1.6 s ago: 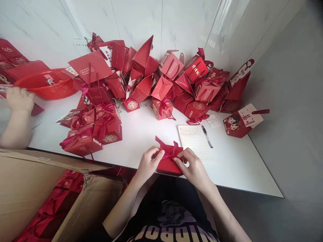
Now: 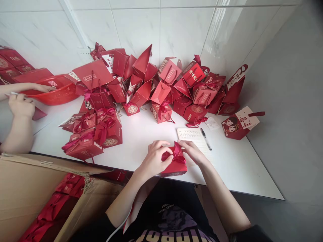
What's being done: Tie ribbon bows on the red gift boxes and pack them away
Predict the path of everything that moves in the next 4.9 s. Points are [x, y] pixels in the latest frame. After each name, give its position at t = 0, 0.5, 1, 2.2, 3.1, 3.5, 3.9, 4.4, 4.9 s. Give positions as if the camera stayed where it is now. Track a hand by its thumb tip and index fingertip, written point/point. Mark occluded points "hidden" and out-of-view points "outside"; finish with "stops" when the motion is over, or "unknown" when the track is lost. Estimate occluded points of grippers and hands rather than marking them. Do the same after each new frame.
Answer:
right hand: [178, 139]/[177, 149] [171, 137]/[175, 144] [170, 134]/[174, 141] [189, 158]/[184, 161] [182, 155]/[185, 160] [179, 153]/[180, 155] [182, 151]/[187, 148] [181, 150]/[178, 150] [185, 150]/[185, 148]

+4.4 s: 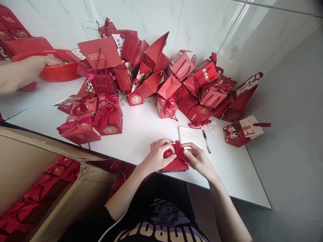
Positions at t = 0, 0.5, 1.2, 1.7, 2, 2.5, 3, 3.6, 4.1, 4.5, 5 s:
left hand: [174, 155]/[174, 155] [174, 155]/[174, 156] [174, 155]/[174, 155] [175, 156]/[176, 148] [181, 153]/[181, 155] [177, 151]/[177, 160] [181, 151]/[181, 156] [167, 151]/[163, 158] [168, 152]/[165, 158] [166, 150]/[165, 156] [164, 149]/[167, 152]
right hand: [183, 149]/[179, 148] [187, 149]/[186, 147] [189, 155]/[189, 158] [188, 151]/[186, 158] [189, 149]/[186, 158] [186, 150]/[183, 156] [186, 154]/[188, 164] [186, 152]/[186, 160] [187, 151]/[187, 160] [188, 153]/[189, 162] [188, 156]/[190, 165]

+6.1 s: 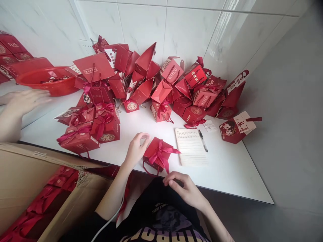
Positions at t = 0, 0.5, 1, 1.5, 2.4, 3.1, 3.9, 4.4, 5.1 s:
left hand: [150, 137]/[150, 137] [156, 148]/[161, 143] [156, 150]/[158, 150] [159, 151]/[161, 151] [159, 152]/[162, 153] [159, 153]/[161, 154] [160, 157]/[161, 155] [161, 157]/[162, 155] [159, 153]/[161, 154]
right hand: [169, 178]/[167, 184] [162, 168]/[163, 174] [154, 169]/[155, 179] [153, 169]/[154, 180] [156, 173]/[161, 182] [156, 174]/[162, 183] [134, 159]/[138, 163] [138, 167]/[145, 172] [155, 174]/[163, 182]

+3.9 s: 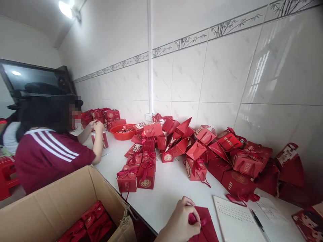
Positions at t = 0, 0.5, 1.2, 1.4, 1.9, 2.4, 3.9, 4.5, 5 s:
red gift box with ribbon bow: [203, 227] [198, 225] [203, 228] [203, 227] [203, 225] [203, 225] [191, 220] [193, 214] [194, 224]
left hand: [199, 227]/[201, 225] [200, 227]/[202, 225] [198, 220]/[201, 222] [198, 220]/[200, 221] [199, 219]/[200, 220] [198, 219]/[200, 220] [185, 209]/[180, 218] [184, 210]/[180, 219] [184, 205]/[182, 222]
right hand: [169, 215]/[171, 226] [174, 228]/outside outside outside [218, 241]/outside outside unknown

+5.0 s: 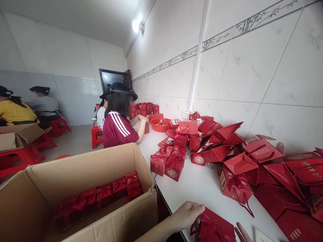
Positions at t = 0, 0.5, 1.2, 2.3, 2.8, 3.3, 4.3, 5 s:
red gift box with ribbon bow: [214, 229] [214, 220] [175, 173] [185, 178] [188, 176] [191, 174] [186, 198] [192, 208]
left hand: [207, 205]/[201, 219] [201, 202]/[197, 206] [177, 194]/[179, 199] [164, 196]/[157, 160] unknown

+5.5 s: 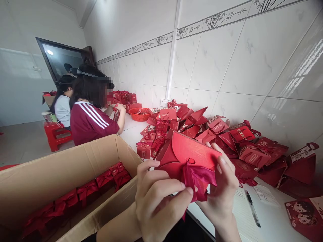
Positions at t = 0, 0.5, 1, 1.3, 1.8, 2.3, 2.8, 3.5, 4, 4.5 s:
red gift box with ribbon bow: [188, 163] [188, 163] [181, 159] [171, 158] [170, 162] [159, 166] [164, 165] [149, 172] [123, 152] [117, 149]
left hand: [186, 180]/[194, 191] [186, 179]/[193, 191] [152, 148]/[152, 150] [148, 150]/[153, 143] [148, 152]/[150, 146] [142, 165]/[142, 152] [157, 188]/[163, 188] [142, 162]/[145, 151] [110, 137]/[119, 150] [104, 135]/[110, 148]
right hand: [185, 179]/[222, 160] [185, 179]/[221, 159] [179, 177]/[200, 147] [188, 152]/[168, 156] [185, 156]/[172, 158] [161, 178]/[169, 156] [166, 177]/[175, 158] [154, 160]/[155, 151] [161, 148]/[156, 147] [139, 169]/[137, 171]

